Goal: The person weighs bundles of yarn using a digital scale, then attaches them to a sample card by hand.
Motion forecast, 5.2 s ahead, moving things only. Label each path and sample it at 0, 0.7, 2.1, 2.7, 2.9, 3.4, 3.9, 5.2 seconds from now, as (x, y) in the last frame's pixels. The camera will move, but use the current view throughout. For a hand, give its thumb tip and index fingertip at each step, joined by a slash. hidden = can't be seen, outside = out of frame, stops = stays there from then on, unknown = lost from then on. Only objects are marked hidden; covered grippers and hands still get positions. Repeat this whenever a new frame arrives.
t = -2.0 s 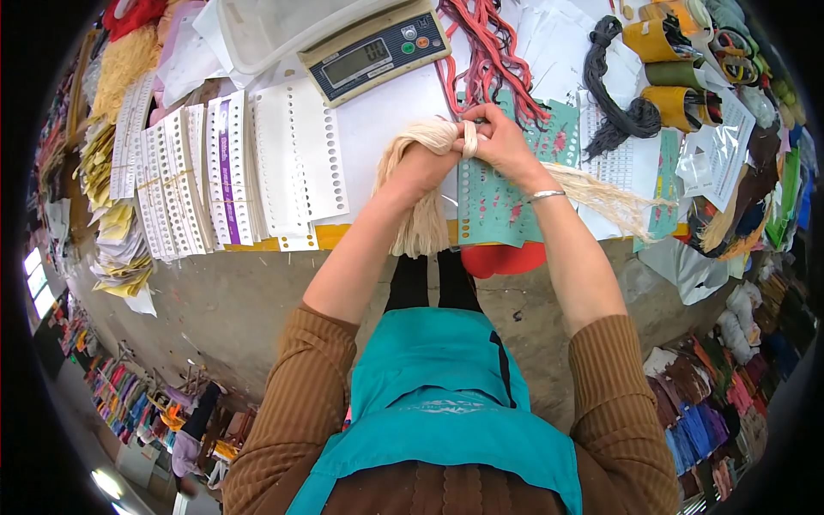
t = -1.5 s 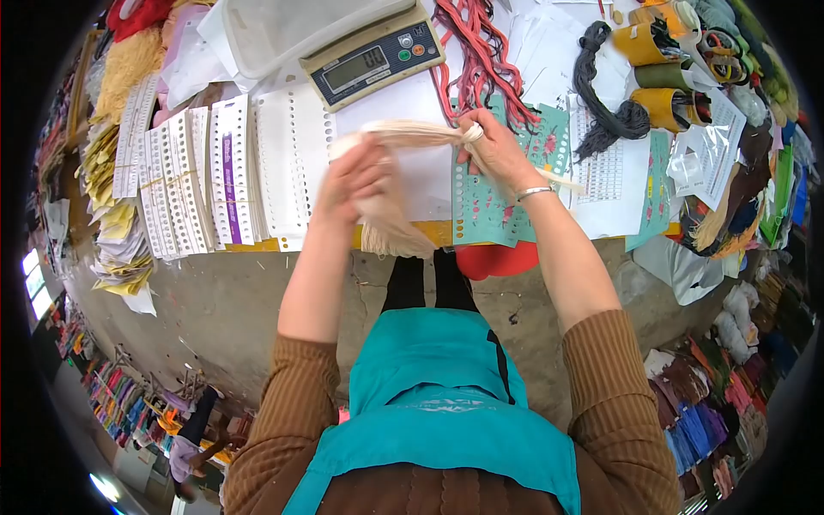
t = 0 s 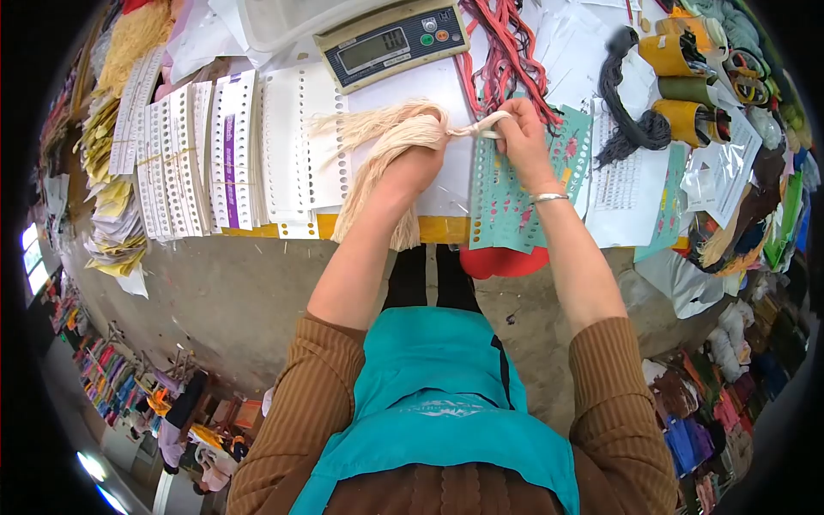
cream yarn bundle: (384, 167) (370, 194) (310, 265) (345, 260) (356, 260) (367, 261) (244, 282) (442, 173)
cream yarn length: (393, 118) (376, 120) (352, 117) stops
cream yarn length: hidden hidden hidden hidden hidden (421, 236) (458, 311) (627, 176)
left hand: (449, 134)/(438, 122) (392, 124)/(387, 120) (264, 223)/(271, 215) (324, 225)/(339, 247) (336, 228)/(351, 253) (344, 229)/(362, 252) (179, 287)/(190, 314) (517, 178)/(513, 160)
right hand: (502, 121)/(500, 119) (485, 139)/(489, 131) (399, 204)/(393, 191) (391, 250)/(386, 232) (395, 251)/(394, 240) (419, 240)/(416, 239) (673, 304)/(670, 311) (521, 180)/(519, 184)

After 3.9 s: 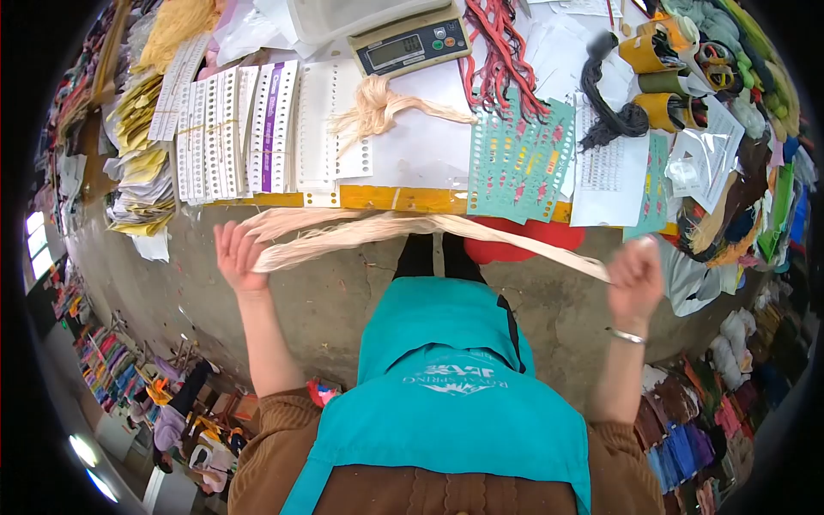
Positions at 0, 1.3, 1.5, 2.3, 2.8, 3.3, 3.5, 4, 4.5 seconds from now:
cream yarn bundle: (277, 225) (448, 143) (447, 130) (453, 136) (453, 131) (453, 127) (454, 127) (436, 168) (445, 166)
cream yarn length: (457, 227) (595, 146) (590, 148) (586, 150) (583, 152) (583, 152) (584, 153) (575, 148) (572, 147)
green sample card with pink yarn: (498, 164) (498, 164) (498, 164) (513, 170) (513, 175) stops
left hand: (217, 226)/(224, 249) (506, 147)/(504, 135) (504, 124)/(501, 132) (500, 126)/(498, 121) (500, 122)/(497, 123) (502, 125)/(503, 126) (502, 125)/(499, 128) (463, 114)/(465, 120) (489, 123)/(487, 133)
right hand: (646, 246)/(643, 252) (508, 145)/(507, 151) (501, 138)/(504, 132) (508, 117)/(507, 118) (507, 123)/(508, 119) (511, 124)/(513, 121) (509, 125)/(510, 122) (497, 125)/(503, 120) (485, 122)/(504, 120)

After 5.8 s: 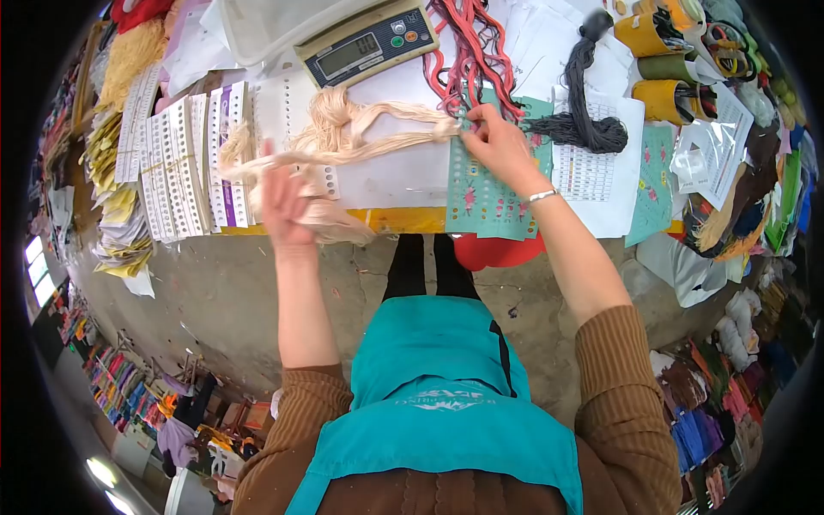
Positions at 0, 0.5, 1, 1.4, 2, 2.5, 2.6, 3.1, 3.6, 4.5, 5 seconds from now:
cream yarn bundle: (322, 216) (364, 168) (377, 145) (348, 193) (298, 221) (278, 298) (275, 307) (299, 337) (308, 331) (282, 326) (423, 181)
cream yarn length: (337, 154) (351, 130) (365, 116) (362, 130) (353, 142) stops
cream yarn length: hidden hidden hidden hidden hidden hidden hidden hidden (344, 256) (708, 289) (621, 205)
dark gray yarn skein: (582, 116) (582, 116) (582, 116) (582, 116) (587, 112) (707, 104) (758, 160) (685, 177) stops
left hand: (266, 171)/(271, 144) (411, 143)/(396, 129) (428, 125)/(417, 116) (367, 135)/(367, 133) (268, 177)/(270, 159) (230, 267)/(227, 241) (225, 274)/(221, 249) (252, 292)/(253, 259) (274, 292)/(298, 271) (216, 297)/(228, 313) (498, 175)/(499, 162)
right hand: (466, 137)/(475, 122) (465, 128)/(464, 124) (481, 126)/(481, 126) (460, 140)/(459, 122) (538, 115)/(547, 100) (735, 139)/(741, 119) (802, 188)/(793, 169) (743, 160)/(749, 146) (361, 257)/(364, 236) (788, 265)/(786, 247) (495, 176)/(502, 186)

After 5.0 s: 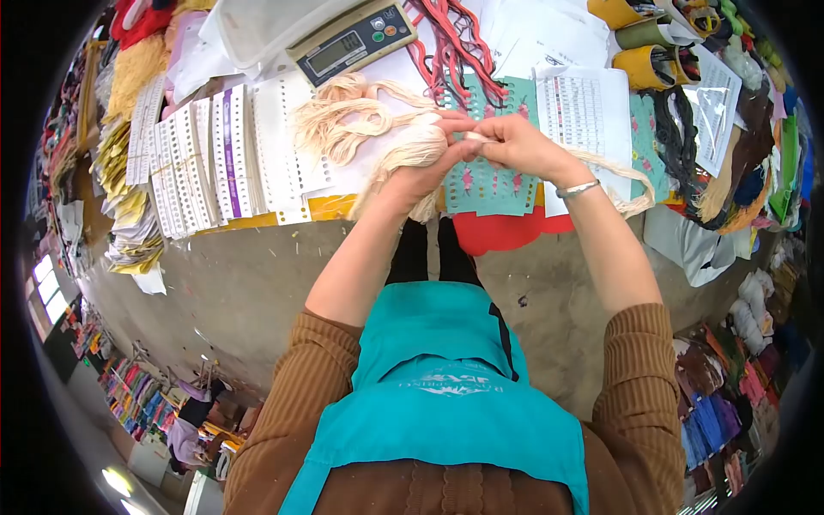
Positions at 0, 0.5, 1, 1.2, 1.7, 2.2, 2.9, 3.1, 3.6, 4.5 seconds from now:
cream yarn bundle: (406, 154) (409, 132) (416, 138) (417, 136) (412, 134) (413, 137) (400, 138) (409, 139) (423, 140) (371, 169)
cream yarn length: (599, 161) (584, 149) (585, 154) (584, 152) (580, 152) (578, 154) (574, 156) (574, 156) (577, 159) (366, 136)
green sample card with pink yarn: (479, 174) (479, 174) (494, 162) (497, 164) (494, 165) (493, 167) (492, 169) (495, 171) (498, 170) (491, 170)
left hand: (474, 143)/(476, 132) (468, 116)/(468, 124) (476, 122)/(472, 117) (480, 119)/(473, 116) (471, 120)/(472, 119) (458, 127)/(453, 128) (451, 118)/(448, 129) (461, 125)/(468, 136) (470, 127)/(469, 118) (418, 152)/(410, 133)
right hand: (472, 144)/(481, 154) (474, 128)/(473, 114) (485, 118)/(484, 114) (485, 121)/(484, 115) (484, 118)/(486, 112) (476, 124)/(479, 122) (461, 123)/(478, 120) (458, 120)/(478, 119) (464, 120)/(473, 111) (468, 128)/(467, 120)

